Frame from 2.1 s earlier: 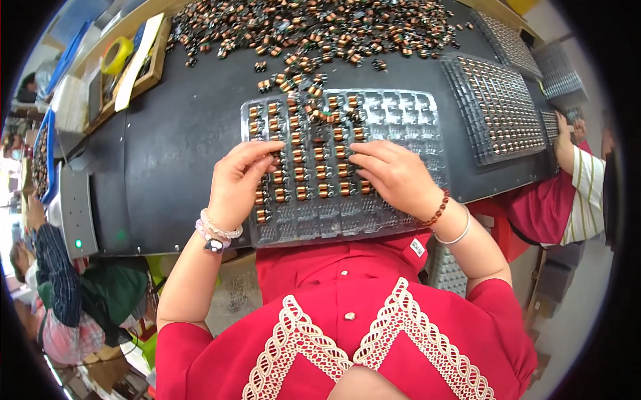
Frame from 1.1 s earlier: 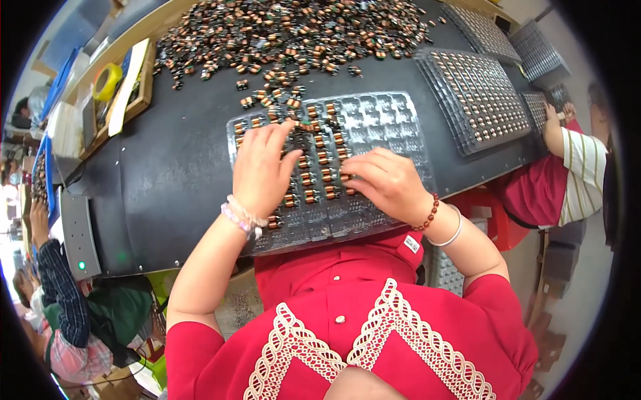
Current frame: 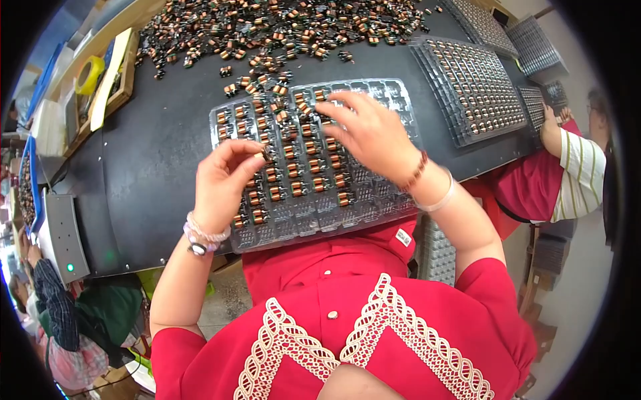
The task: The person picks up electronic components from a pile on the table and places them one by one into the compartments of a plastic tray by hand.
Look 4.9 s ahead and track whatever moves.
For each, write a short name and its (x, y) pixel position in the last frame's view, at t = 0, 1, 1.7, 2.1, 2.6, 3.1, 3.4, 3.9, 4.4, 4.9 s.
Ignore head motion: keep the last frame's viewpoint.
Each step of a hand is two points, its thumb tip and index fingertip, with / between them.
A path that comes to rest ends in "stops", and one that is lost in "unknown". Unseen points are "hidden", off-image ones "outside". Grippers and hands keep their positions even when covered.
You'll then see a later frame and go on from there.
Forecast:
copper coil component: (265, 157) (283, 210) (287, 199) stops
copper coil component: (322, 115) (322, 156) (328, 151) (319, 188) (320, 198) stops
copper coil component: hidden hidden hidden hidden hidden hidden hidden hidden (261, 79) (237, 67)
left hand: (259, 163)/(258, 153) (279, 218)/(278, 210) (282, 142)/(291, 123) (274, 174)/(280, 155) (300, 215)/(301, 207) (299, 218)/(298, 210) (289, 177)/(291, 166) (282, 138)/(285, 122) (258, 96)/(260, 74) (247, 78)/(238, 69)
right hand: (330, 134)/(325, 119) (331, 165)/(324, 151) (337, 158)/(330, 143) (330, 200)/(328, 189) (330, 209)/(330, 200) (349, 190)/(343, 178) (351, 196)/(345, 183) (351, 179)/(343, 168) (316, 117)/(306, 97) (309, 106)/(295, 92)

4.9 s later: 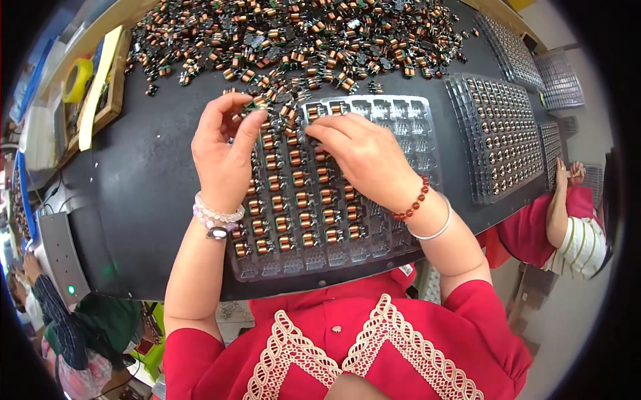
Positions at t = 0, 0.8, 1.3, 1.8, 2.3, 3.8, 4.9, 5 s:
copper coil component: (245, 110) (247, 269) (250, 265) (249, 271) stops
copper coil component: hidden hidden hidden (270, 107) (264, 220) (294, 251) stops
copper coil component: hidden hidden hidden hidden hidden (299, 121) (339, 222) (339, 227)
left hand: (257, 115)/(246, 101) (244, 257)/(242, 252) (246, 247)/(241, 246) (262, 113)/(266, 92) (266, 209)/(257, 200) (296, 244)/(291, 239) (286, 234)/(283, 231) (286, 234)/(282, 230)
right hand: (328, 150)/(315, 134) (339, 191)/(329, 183) (332, 190)/(331, 180) (335, 195)/(335, 188) (359, 246)/(358, 241) (302, 123)/(295, 106) (344, 215)/(336, 204) (345, 217)/(338, 207)

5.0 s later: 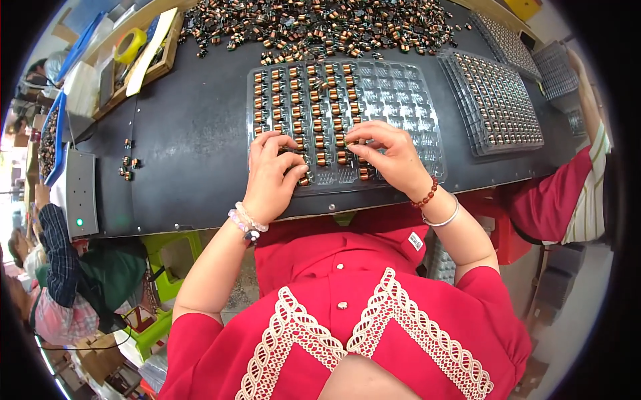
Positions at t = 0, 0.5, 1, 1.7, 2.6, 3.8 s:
copper coil component: (349, 146) (357, 144) (357, 149) (345, 173) (350, 168) (350, 168)
copper coil component: hidden hidden hidden hidden (377, 55) (428, 73)
left hand: (301, 170)/(299, 166) (300, 184)/(301, 176) (318, 88)/(328, 75) (288, 186)/(288, 178) (270, 70)/(260, 67) (317, 179)/(313, 174)
right hand: (355, 148)/(348, 138) (359, 151)/(355, 141) (362, 167)/(358, 154) (352, 182)/(350, 173) (368, 60)/(374, 52) (430, 75)/(425, 67)

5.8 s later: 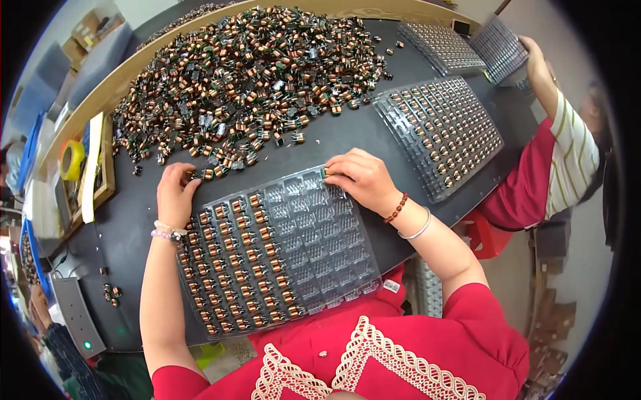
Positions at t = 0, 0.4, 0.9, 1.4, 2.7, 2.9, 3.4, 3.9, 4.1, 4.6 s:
copper coil component: (327, 174) (332, 177) (321, 186) stops
copper coil component: (190, 176) (183, 174) (202, 171) (268, 193) (282, 181) (300, 187) (290, 194) (280, 202) stops
copper coil component: hidden hidden hidden (306, 142) (313, 186) (299, 194) stops
copper coil component: hidden hidden hidden hidden hidden hidden hidden (206, 174) (197, 178) (276, 211)
copper coil component: hidden hidden hidden hidden hidden hidden (300, 128) (310, 168) (315, 172) (319, 179)
left hand: (195, 182)/(191, 170) (176, 166)/(181, 166) (191, 156)/(204, 156) (271, 198)/(264, 191) (280, 185)/(281, 172) (289, 191)/(295, 183) (302, 201)/(299, 195) (212, 173)/(205, 167) (205, 169)/(203, 162) (272, 209)/(271, 195)
right hand: (330, 180)/(334, 172) (332, 184)/(332, 179) (322, 160)/(319, 152) (314, 150)/(305, 136) (311, 174)/(312, 168) (300, 123)/(294, 106) (303, 135)/(299, 127) (315, 174)/(310, 164) (321, 178)/(316, 169) (321, 184)/(323, 178)

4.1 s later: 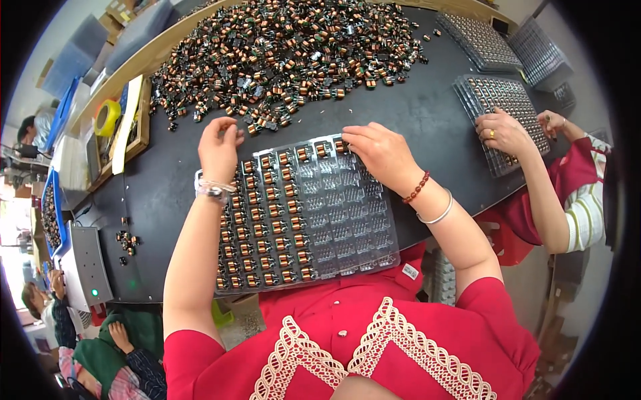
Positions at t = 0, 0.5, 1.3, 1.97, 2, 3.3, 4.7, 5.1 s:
copper coil component: (230, 131) (304, 169) stops
copper coil component: (347, 138) (351, 146) (349, 159) (357, 150) (358, 151) (365, 161) stops
copper coil component: hidden hidden hidden hidden hidden hidden (270, 130) (337, 158)
copper coil component: hidden hidden hidden hidden hidden (342, 93) (354, 140) (355, 150)
left hand: (239, 126)/(238, 120) (300, 170)/(301, 156) (303, 173)/(302, 166) (272, 137)/(265, 124) (263, 135)/(255, 120) (269, 147)/(268, 133) (268, 133)/(268, 122) (333, 163)/(336, 150)
right hand: (352, 145)/(349, 136) (352, 150)/(354, 144) (357, 164)/(353, 154) (361, 154)/(360, 143) (362, 154)/(360, 144) (351, 119)/(348, 110) (350, 141)/(352, 137) (357, 152)/(355, 143)

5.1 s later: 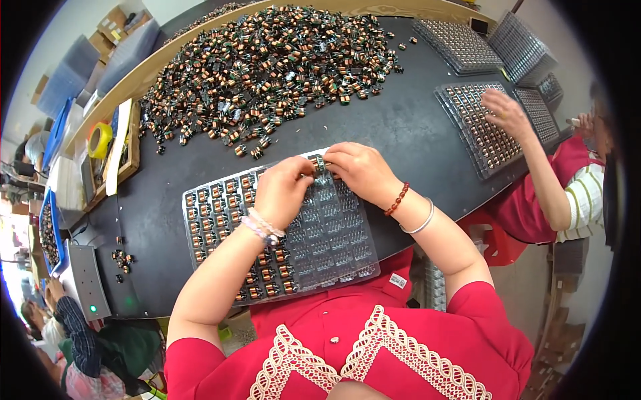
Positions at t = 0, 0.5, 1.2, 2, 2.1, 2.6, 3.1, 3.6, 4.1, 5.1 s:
copper coil component: (311, 174) (301, 184) (301, 184) (301, 184) (301, 184) (301, 184) (301, 184) (301, 184) hidden hidden
copper coil component: (327, 165) (345, 190) (342, 191) (342, 191) (342, 191) hidden hidden hidden hidden hidden
copper coil component: hidden hidden (263, 158) (284, 204) stops
copper coil component: hidden hidden (346, 101) (330, 136) (320, 162) (316, 167) (339, 189) (333, 184) (337, 179) (322, 194)
copper coil component: hidden hidden hidden hidden hidden (239, 153) (250, 144) (260, 154) (303, 194) (303, 200)
left hand: (308, 179)/(310, 166) (287, 171)/(296, 163) (259, 167)/(263, 155) (284, 203)/(280, 199) (284, 204)/(280, 198) (244, 160)/(240, 147) (257, 149)/(246, 145) (269, 162)/(263, 153) (302, 201)/(301, 197) (276, 188)/(273, 181)
right hand: (331, 166)/(328, 158) (348, 195)/(345, 185) (342, 112)/(344, 92) (329, 141)/(325, 130) (322, 162)/(315, 151) (328, 172)/(318, 160) (336, 197)/(336, 184) (336, 189)/(330, 180) (336, 179)/(335, 172) (326, 202)/(324, 195)

